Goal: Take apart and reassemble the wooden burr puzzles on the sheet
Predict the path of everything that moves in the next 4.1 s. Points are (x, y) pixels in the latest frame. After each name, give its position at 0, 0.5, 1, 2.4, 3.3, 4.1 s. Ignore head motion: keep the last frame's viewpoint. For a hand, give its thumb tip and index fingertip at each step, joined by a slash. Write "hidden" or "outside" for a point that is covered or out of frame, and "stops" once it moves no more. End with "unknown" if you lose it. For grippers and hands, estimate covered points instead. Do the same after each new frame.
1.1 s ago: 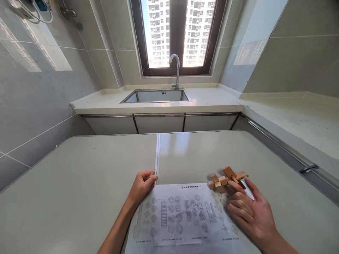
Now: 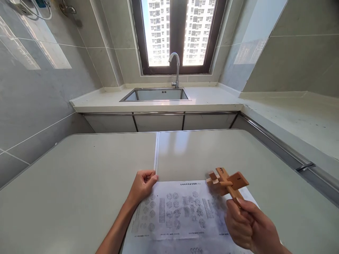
dark wooden slat with side notch: (237, 181) (220, 211) (209, 215) (211, 213) (208, 213) (200, 206)
dark wooden notched slat marked 3: (228, 184) (212, 213) (201, 219) (196, 210) (198, 201) (194, 198)
dark wooden slat with oval slot: (225, 184) (214, 225) (208, 231) (204, 216) (207, 197) (203, 194)
left hand: (158, 176)/(145, 182) outside/(213, 189) outside/(207, 203) outside/(202, 190) outside/(195, 179) (212, 229)/(198, 183)
right hand: (238, 198)/(246, 220) (233, 236)/(248, 249) (222, 221)/(239, 244) (211, 211)/(206, 220) (213, 206)/(216, 211) (209, 203)/(214, 211)

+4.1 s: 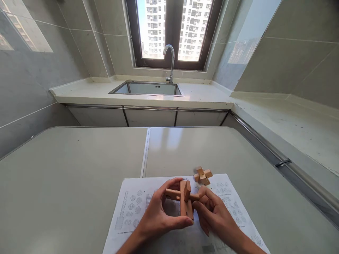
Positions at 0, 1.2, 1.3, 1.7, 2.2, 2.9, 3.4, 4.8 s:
dark wooden slat with side notch: (185, 202) (150, 171) (148, 176) (138, 190) stops
dark wooden notched slat marked 3: (179, 195) (182, 190) (182, 192) (180, 195) (180, 196) (182, 207) (180, 210) (181, 207)
dark wooden slat with oval slot: (188, 190) (188, 192) (187, 194) (185, 196) (185, 198) (186, 210) (186, 214) (194, 212)
left hand: (195, 225)/(184, 180) (156, 178)/(144, 159) (155, 184)/(142, 164) (146, 198)/(131, 176) (148, 197)/(133, 174) (174, 199)/(174, 211) (173, 201)/(176, 215) (174, 199)/(174, 210)
right hand: (193, 200)/(198, 207) (195, 191)/(200, 198) (195, 192)/(200, 199) (194, 196)/(198, 202) (193, 196)/(199, 202) (202, 212)/(182, 193) (202, 225)/(181, 204) (199, 214)/(187, 202)

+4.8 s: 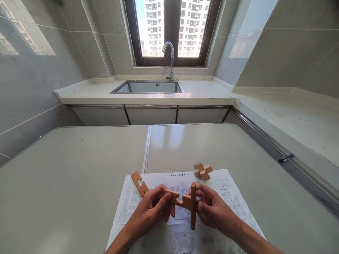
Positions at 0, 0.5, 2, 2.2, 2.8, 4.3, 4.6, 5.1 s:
dark wooden notched slat marked 3: (180, 200) (179, 199) (179, 198) (179, 198) (178, 196) (179, 211) stops
dark wooden slat with oval slot: (193, 205) (193, 204) (195, 205) (195, 205) (196, 202) (195, 206) (187, 204) (186, 202)
left hand: (173, 193)/(174, 203) (172, 191)/(171, 203) (171, 190)/(174, 201) (171, 190)/(173, 201) (170, 189)/(170, 201) (173, 192)/(169, 204) (176, 197)/(170, 208) (173, 199)/(166, 210)
right hand: (198, 206)/(186, 196) (198, 201)/(185, 194) (194, 197)/(191, 198) (195, 197)/(191, 198) (193, 193)/(187, 194) (193, 201)/(188, 192) (185, 203)/(183, 190) (187, 204)/(182, 193)

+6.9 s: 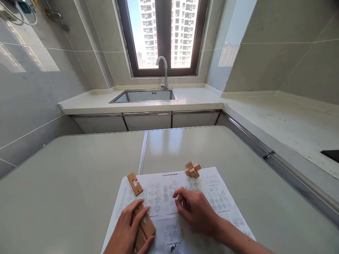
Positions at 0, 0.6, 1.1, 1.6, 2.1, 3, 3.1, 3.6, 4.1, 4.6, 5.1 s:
dark wooden notched slat marked 3: (140, 236) (127, 206) (129, 199) (127, 196) (125, 194) stops
dark wooden slat with oval slot: (147, 223) (132, 197) (135, 191) (132, 187) stops
light wooden notched bar: (197, 169) (197, 169) (197, 169) (197, 169) (192, 170) (176, 190) (172, 195) (171, 192) (174, 192) (176, 197) (175, 198)
light wooden notched bar with black mark: (191, 167) (191, 167) (191, 167) (191, 167) (190, 167) (175, 183) (170, 188) (166, 190) (169, 197) (169, 199) (171, 196)
light wooden notched bar: (194, 174) (194, 174) (194, 174) (194, 174) (193, 174) (181, 196) (178, 202) (173, 200) (173, 204) (173, 210) (176, 212)
left hand: (149, 231)/(150, 209) (137, 200)/(132, 177) (141, 192)/(137, 173) (146, 191)/(142, 172) (167, 195)/(175, 186) (172, 203)/(173, 185) (170, 203)/(178, 187) (177, 204)/(173, 184) (178, 211)/(171, 184) (178, 227)/(176, 187) (180, 227)/(176, 189)
right hand: (178, 201)/(174, 201) (179, 201)/(174, 202) (179, 201)/(173, 202) (188, 184)/(184, 182) (191, 176)/(189, 164) (183, 198)/(179, 185) (180, 205)/(175, 192) (179, 207)/(176, 186) (182, 192)/(175, 189) (176, 204)/(170, 209) (175, 203)/(180, 198)

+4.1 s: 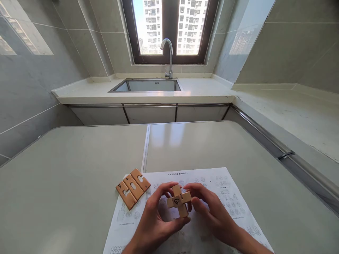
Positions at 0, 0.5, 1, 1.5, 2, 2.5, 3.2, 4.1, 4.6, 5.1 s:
light wooden notched bar: (184, 198) (189, 207) (188, 208) (186, 203) (185, 206) (187, 194) (185, 197) (185, 197) (185, 197) (180, 200)
light wooden notched bar with black mark: (177, 201) (177, 206) (179, 200) (175, 194) (175, 192) (173, 190) (177, 192) (188, 176) (182, 186) (183, 191)
light wooden notched bar: (182, 209) (183, 219) (185, 219) (181, 212) (180, 209) (178, 204) (181, 209) (185, 224) (174, 198) (175, 201)
left hand: (187, 218)/(178, 186) (190, 241)/(186, 191) (191, 238)/(186, 194) (188, 228)/(181, 189) (187, 221)/(181, 189) (183, 214)/(177, 187) (187, 222)/(179, 188) (187, 250)/(181, 211) (176, 208)/(172, 188) (181, 216)/(176, 187)
right hand: (192, 197)/(183, 191) (187, 214)/(179, 216) (185, 210)/(189, 203) (186, 206)/(181, 198) (187, 217)/(179, 196) (184, 198)/(182, 192) (187, 208)/(181, 197) (192, 183)/(192, 180) (189, 189)/(191, 190) (188, 199)/(187, 201)

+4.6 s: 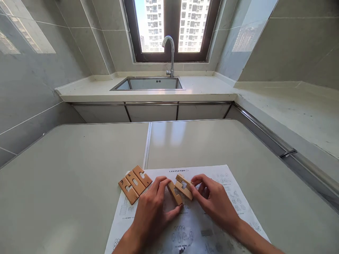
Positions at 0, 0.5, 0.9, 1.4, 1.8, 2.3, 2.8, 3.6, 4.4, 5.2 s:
light wooden notched bar: (183, 191) (181, 195) (177, 202) (163, 176) (157, 170) stops
light wooden notched bar with black mark: (183, 182) (184, 187) (183, 200) (167, 173) (161, 167) stops
light wooden notched bar: (175, 193) (176, 196) (171, 202) (157, 179) (154, 173) (150, 173) stops
left hand: (177, 203)/(173, 183) (181, 211)/(177, 183) (183, 211)/(184, 188) (172, 181)/(165, 163) (164, 172)/(158, 163) (183, 191)/(185, 182) (186, 200)/(191, 191) (185, 200)/(191, 192) stops
right hand: (190, 185)/(192, 187) (189, 195)/(188, 197) (187, 198)/(188, 207) (187, 195)/(184, 197) (189, 195)/(184, 198) (190, 195)/(186, 200) (193, 197)/(189, 204) stops

